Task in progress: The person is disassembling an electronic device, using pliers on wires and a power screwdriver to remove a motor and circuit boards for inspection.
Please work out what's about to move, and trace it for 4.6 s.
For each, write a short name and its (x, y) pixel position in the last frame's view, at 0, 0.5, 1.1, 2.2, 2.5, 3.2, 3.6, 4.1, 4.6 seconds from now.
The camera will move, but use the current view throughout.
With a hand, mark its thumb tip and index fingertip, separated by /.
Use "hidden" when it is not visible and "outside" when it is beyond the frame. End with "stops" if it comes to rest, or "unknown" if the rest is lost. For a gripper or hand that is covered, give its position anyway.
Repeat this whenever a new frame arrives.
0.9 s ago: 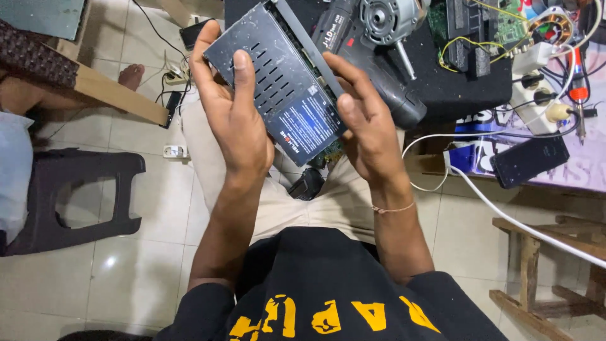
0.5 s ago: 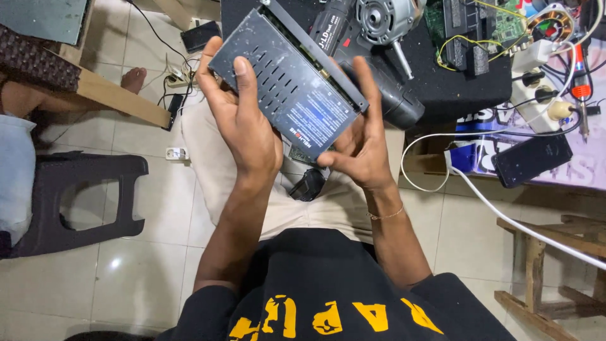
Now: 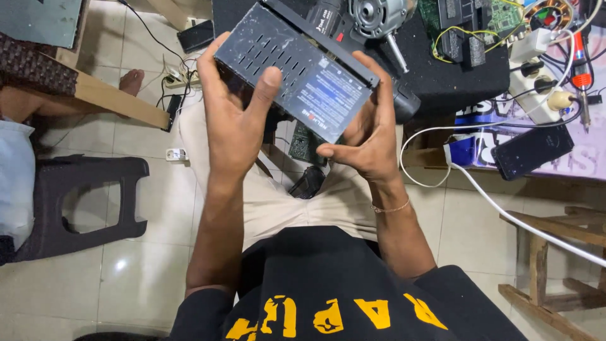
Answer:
black set-top box with blue label: (296, 74) (309, 71) (312, 71) (311, 71) (308, 68) (305, 67) (306, 62) (312, 61) (317, 59)
left hand: (275, 76)/(236, 35) (295, 106)/(288, 56) (275, 83)/(270, 62) (256, 78)/(259, 71) (257, 74)/(260, 65) (247, 71)/(258, 63) (238, 62)/(230, 28) (223, 58)/(250, 18) (226, 69)/(250, 31)
right hand: (315, 154)/(356, 57) (346, 144)/(369, 44) (396, 39)/(359, 30) (397, 40)/(354, 36) (398, 40)/(353, 38) (369, 65)/(348, 41) (383, 54)/(358, 36) (393, 53)/(362, 35) (400, 49)/(366, 33)

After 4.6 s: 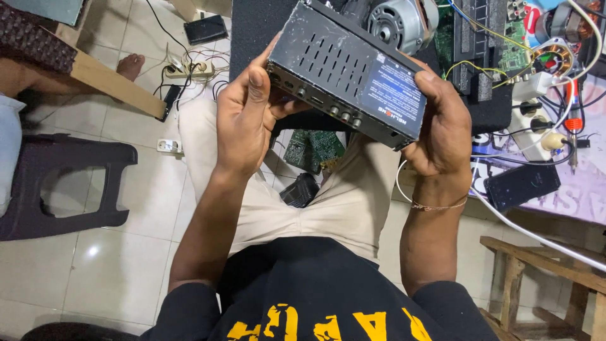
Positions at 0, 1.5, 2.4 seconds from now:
black set-top box with blue label: (347, 76) (376, 87) (401, 89)
left hand: (259, 74)/(282, 39) (314, 86)/(321, 53) (328, 121)/(330, 54)
right hand: (428, 77)/(394, 56) (432, 71)/(416, 82) (437, 67)/(385, 76)

